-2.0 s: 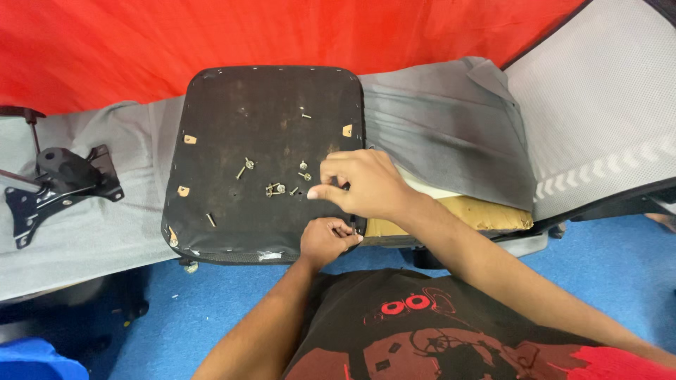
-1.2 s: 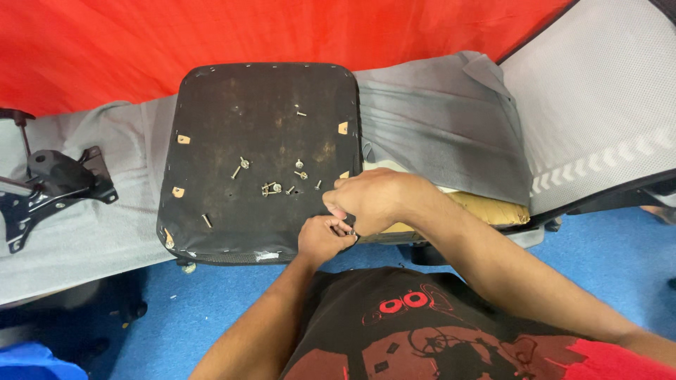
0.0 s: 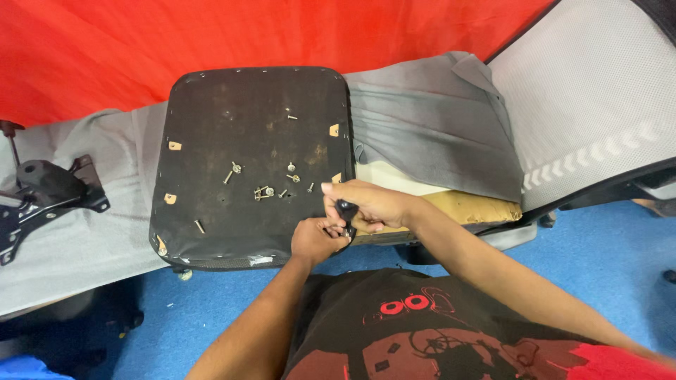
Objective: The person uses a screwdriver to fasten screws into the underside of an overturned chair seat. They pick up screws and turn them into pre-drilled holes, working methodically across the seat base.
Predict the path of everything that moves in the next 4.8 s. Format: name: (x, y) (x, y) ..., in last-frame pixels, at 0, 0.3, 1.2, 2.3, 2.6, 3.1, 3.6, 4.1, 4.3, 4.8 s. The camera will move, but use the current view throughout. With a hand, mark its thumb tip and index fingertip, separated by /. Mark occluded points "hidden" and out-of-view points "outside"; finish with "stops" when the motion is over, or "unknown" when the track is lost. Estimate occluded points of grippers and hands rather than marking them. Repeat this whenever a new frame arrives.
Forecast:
black-handled screwdriver: (346, 213) (353, 242) (342, 216) (352, 213) (350, 212) (346, 209) (345, 212) (345, 220) (344, 203) (348, 201)
right hand: (329, 185)/(339, 221) (324, 250)/(349, 254) (317, 192)/(336, 209) (342, 193)/(341, 215) (330, 205)/(331, 223) (335, 190)/(333, 202) (337, 191)/(336, 194) (334, 206)/(329, 202) (331, 220)/(332, 202) (333, 211)/(334, 206)

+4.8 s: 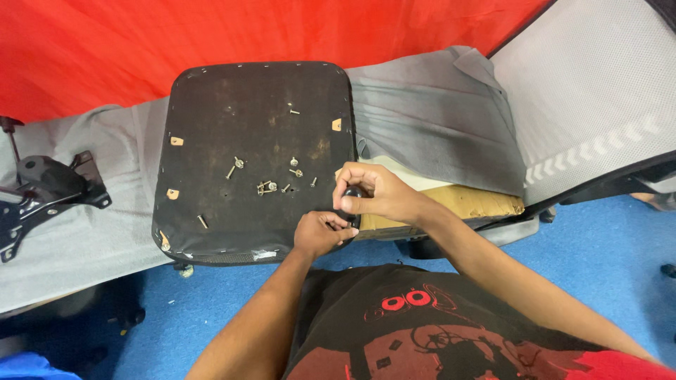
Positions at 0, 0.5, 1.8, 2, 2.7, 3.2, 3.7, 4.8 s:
left hand: (356, 232)/(347, 229) (347, 233)/(345, 219) (357, 220)/(358, 206) (356, 219)/(356, 207) (360, 236)/(349, 236) stops
right hand: (339, 207)/(340, 202) (338, 206)/(334, 194) (342, 185)/(338, 193) (341, 181)/(335, 187) (336, 193)/(342, 191) (348, 171)/(344, 191) (344, 167)/(331, 193) (352, 167)/(337, 194)

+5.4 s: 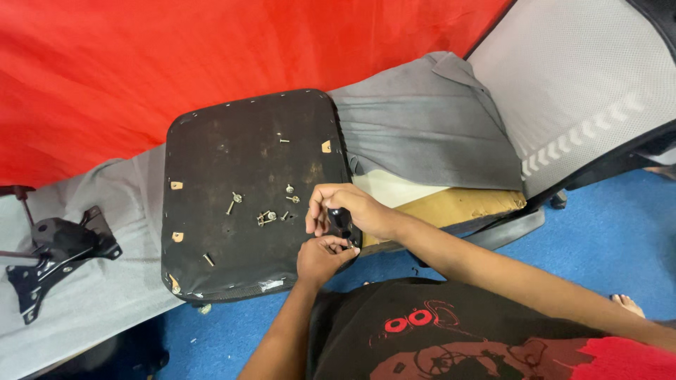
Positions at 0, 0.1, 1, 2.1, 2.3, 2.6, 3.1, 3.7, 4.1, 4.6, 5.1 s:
black-handled screwdriver: (341, 221) (341, 220) (330, 221) (325, 220) (329, 218) (326, 218) (325, 221) (337, 221) (322, 220) (324, 220) (331, 223)
right hand: (328, 203)/(317, 216) (329, 200)/(316, 216) (317, 197)/(315, 216) (317, 196)/(317, 215) (322, 191)/(320, 211) (315, 193)/(315, 212) (315, 203)/(312, 211) (327, 196)/(324, 201) (320, 192)/(310, 210) (319, 198)/(313, 216) (327, 200)/(323, 223)

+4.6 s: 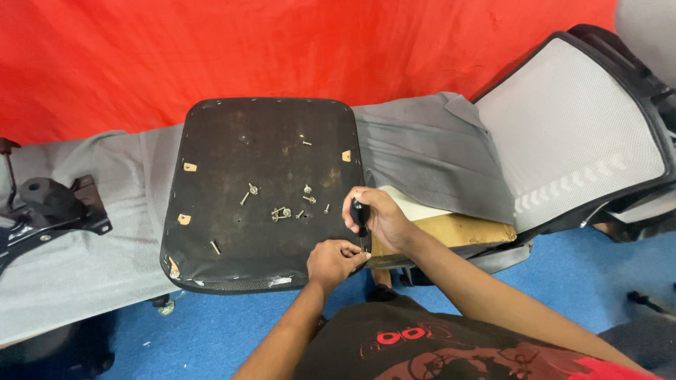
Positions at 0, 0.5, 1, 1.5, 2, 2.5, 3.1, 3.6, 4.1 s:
black-handled screwdriver: (360, 216) (368, 219) (366, 214) (367, 209) (368, 216) (371, 208) (370, 213) (366, 217) (364, 217)
right hand: (360, 194)/(349, 211) (368, 196)/(359, 219) (369, 190)/(357, 208) (374, 185)/(357, 204) (368, 199)/(367, 207) (382, 180)/(356, 202) (368, 190)/(361, 207) (368, 195)/(355, 210) (359, 196)/(356, 213)

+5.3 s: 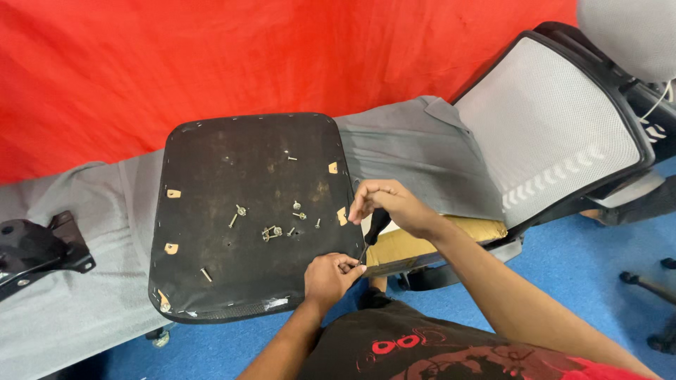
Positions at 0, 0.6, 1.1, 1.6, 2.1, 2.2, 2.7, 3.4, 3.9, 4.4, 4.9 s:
black-handled screwdriver: (375, 227) (365, 246) (372, 243) (380, 240) (375, 226) (376, 225) (373, 224) (362, 229) stops
right hand: (371, 199)/(361, 211) (383, 250)/(369, 245) (367, 261)/(361, 261) (351, 228)/(381, 257) (357, 189)/(373, 219) (363, 191)/(375, 217) (380, 189)/(371, 213) (356, 211)/(355, 198) (366, 226)/(366, 212) (359, 232)/(366, 217) (364, 226)/(369, 215)

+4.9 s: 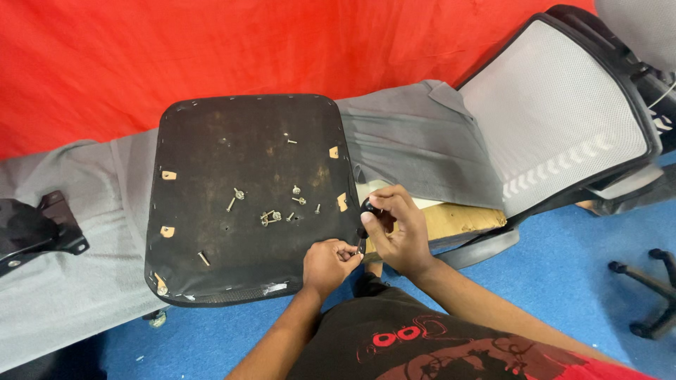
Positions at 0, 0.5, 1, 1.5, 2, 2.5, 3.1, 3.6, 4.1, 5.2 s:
right hand: (367, 215)/(372, 204) (366, 215)/(375, 207) (365, 217)/(376, 208) (366, 217)/(370, 206) (361, 213)/(366, 201) (375, 211)/(372, 200) (374, 214)/(371, 198) (374, 211)/(371, 200) (365, 222)/(374, 212) (375, 221)/(395, 190)

